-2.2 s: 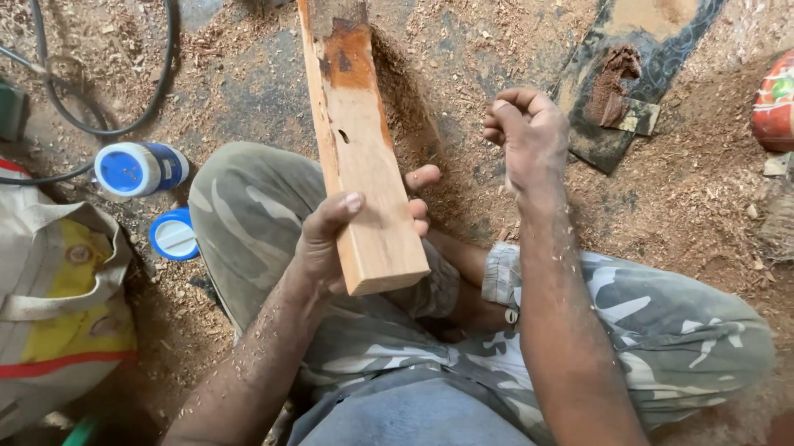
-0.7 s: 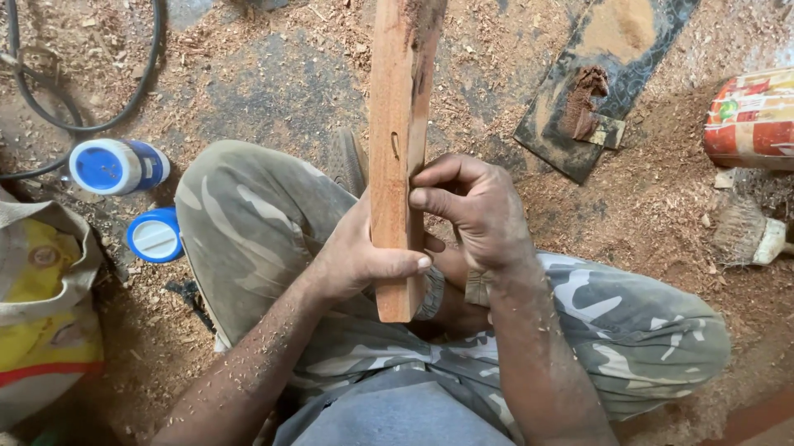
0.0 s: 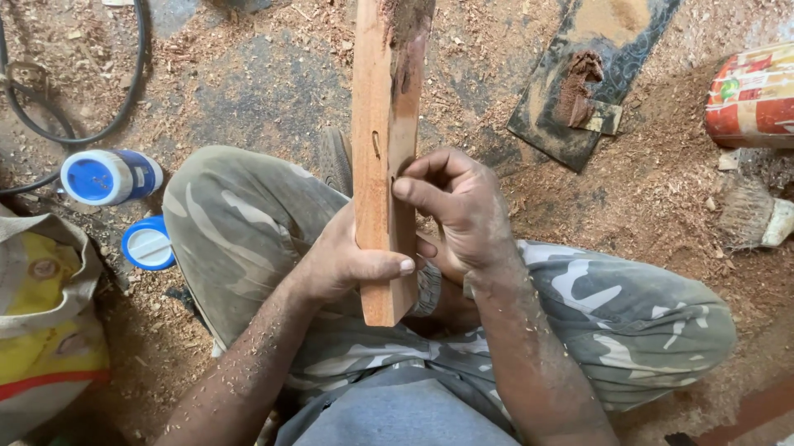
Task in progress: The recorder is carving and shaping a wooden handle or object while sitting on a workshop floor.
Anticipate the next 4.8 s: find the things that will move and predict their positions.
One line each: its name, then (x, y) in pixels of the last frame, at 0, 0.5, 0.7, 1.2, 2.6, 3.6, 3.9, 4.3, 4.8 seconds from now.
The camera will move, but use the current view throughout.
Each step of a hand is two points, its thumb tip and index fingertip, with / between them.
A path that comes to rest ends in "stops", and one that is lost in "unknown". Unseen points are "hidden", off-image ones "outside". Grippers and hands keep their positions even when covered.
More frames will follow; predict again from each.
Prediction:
carved wooden leg piece: (386, 124) (389, 127) (389, 129) (397, 131) (442, 151) (445, 165) (448, 167) (443, 163) (443, 171)
small flat putty scraper: (600, 118) (600, 118) (600, 118) (600, 118) (600, 118) (582, 107) (578, 119) (561, 132) (574, 130)
left hand: (405, 262)/(414, 185) (412, 260)/(408, 179) (414, 258)/(406, 170) (413, 262)/(404, 175) (439, 260)/(459, 222) (448, 263)/(447, 230) (454, 271)/(449, 231) stops
right hand: (403, 187)/(411, 173) (406, 176)/(410, 145) (407, 176)/(393, 136) (409, 180)/(403, 154) (608, 130)/(627, 108) (596, 111)/(585, 111) (580, 122)/(573, 117) (562, 136)/(556, 132) (582, 135)/(573, 124)

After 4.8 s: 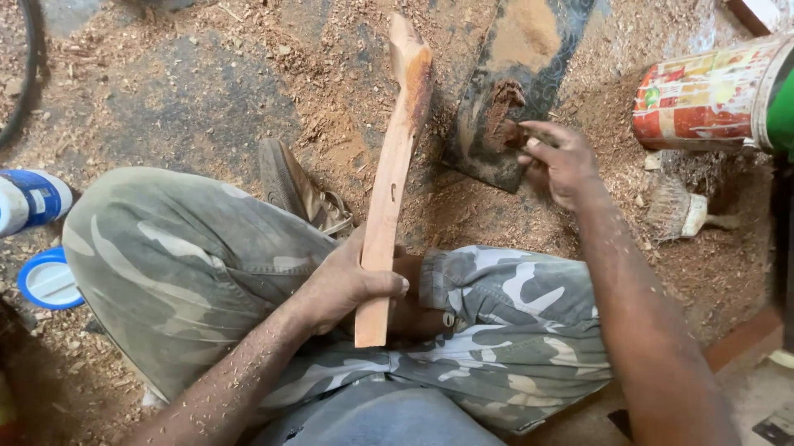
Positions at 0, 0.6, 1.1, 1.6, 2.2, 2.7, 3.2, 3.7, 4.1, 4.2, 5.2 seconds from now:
carved wooden leg piece: (391, 182) (404, 191) (407, 190) (409, 195) (411, 196) (410, 193) (406, 192) (408, 195) (409, 195) (409, 194) (382, 195)
small flat putty scraper: (519, 136) (413, 206) (422, 219) (414, 220) (421, 225) (417, 220) (413, 217) (412, 218) (413, 226) (414, 225) (463, 195)
left hand: (403, 288)/(399, 242) (420, 301)/(388, 232) (425, 299)/(389, 232) (425, 302)/(386, 233) (424, 303)/(390, 236) (422, 300)/(393, 237) (420, 298)/(393, 235) (422, 299)/(394, 236) (423, 299)/(397, 236) (425, 298)/(396, 234) (385, 282)/(377, 222)
right hand: (526, 140)/(517, 128) (433, 230)/(428, 206) (459, 245)/(437, 228) (464, 259)/(423, 234) (456, 271)/(422, 230) (454, 253)/(421, 228) (463, 250)/(415, 228) (459, 244)/(419, 224) (460, 262)/(423, 237) (457, 269)/(426, 235) (493, 203)/(478, 181)

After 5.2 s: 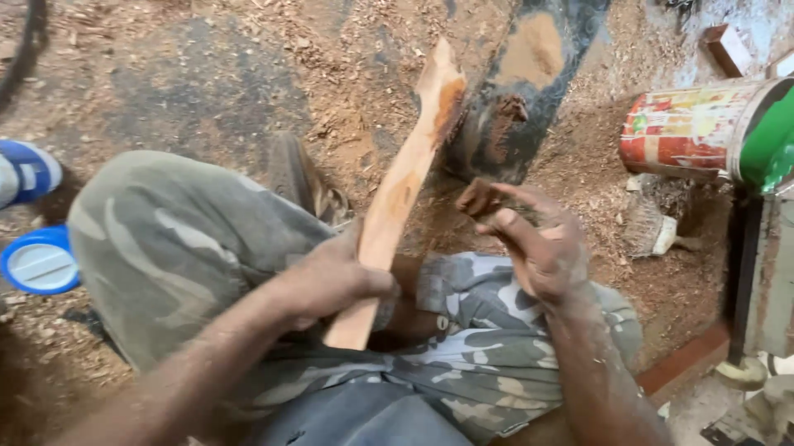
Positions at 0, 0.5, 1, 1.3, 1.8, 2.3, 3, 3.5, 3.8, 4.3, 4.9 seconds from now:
carved wooden leg piece: (398, 196) (403, 192) (396, 190) (397, 193) (405, 190) (405, 188) (402, 192) (406, 190) (406, 193) (412, 186) (410, 186)
small flat putty scraper: (484, 204) (419, 202) (410, 201) (420, 206) (422, 197) (419, 195) (415, 198) (447, 224) (427, 204) (437, 197) (436, 168)
left hand: (399, 283)/(386, 222) (388, 292)/(350, 208) (391, 287)/(361, 208) (388, 287)/(365, 206) (393, 291)/(368, 208) (396, 289)/(370, 211) (390, 286)/(359, 208) (396, 291)/(362, 221) (392, 293)/(362, 212) (395, 287)/(376, 208) (394, 291)/(371, 216)
right hand: (505, 214)/(492, 192) (449, 251)/(427, 210) (435, 262)/(419, 214) (446, 268)/(423, 217) (451, 251)/(423, 212) (439, 246)/(422, 204) (461, 209)/(417, 193) (454, 215)/(440, 207) (462, 215)/(441, 206) (462, 250)/(436, 214) (480, 185)/(445, 173)

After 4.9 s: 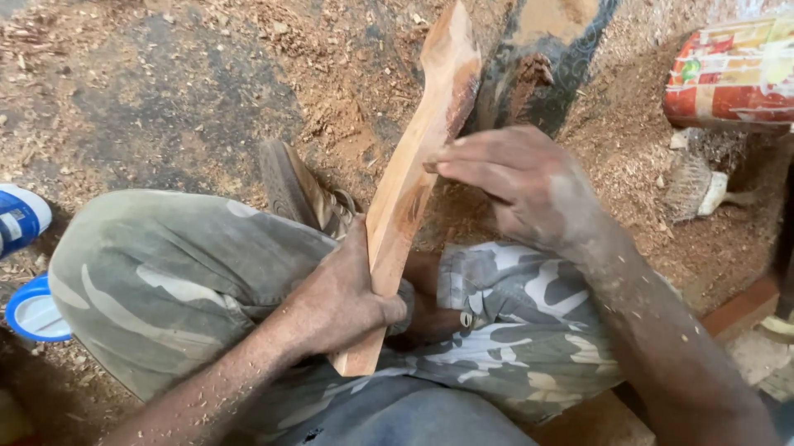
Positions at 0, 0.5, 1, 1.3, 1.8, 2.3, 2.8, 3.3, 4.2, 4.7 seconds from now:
carved wooden leg piece: (407, 186) (397, 186) (393, 167) (390, 159) (393, 151) (411, 192) (412, 194) (409, 191) (416, 191) (419, 199)
small flat putty scraper: (434, 164) (504, 187) (536, 231) (523, 237) (499, 239) (428, 209) (433, 221) (425, 211) (425, 202) (446, 232)
left hand: (397, 310)/(369, 221) (391, 303)/(389, 229) (357, 260)/(420, 217) (381, 271)/(419, 217) (405, 275)/(381, 185) (402, 310)/(355, 211) (400, 308)/(355, 218) (396, 308)/(360, 213) (403, 313)/(368, 221) (404, 311)/(368, 227)
right hand: (488, 177)/(443, 171) (520, 207)/(505, 183) (564, 232)/(549, 201) (558, 234)/(536, 200) (533, 244)/(512, 205) (446, 260)/(429, 231) (457, 251)/(437, 235) (450, 255)/(433, 234) (459, 229)/(430, 225) (463, 251)/(446, 231)

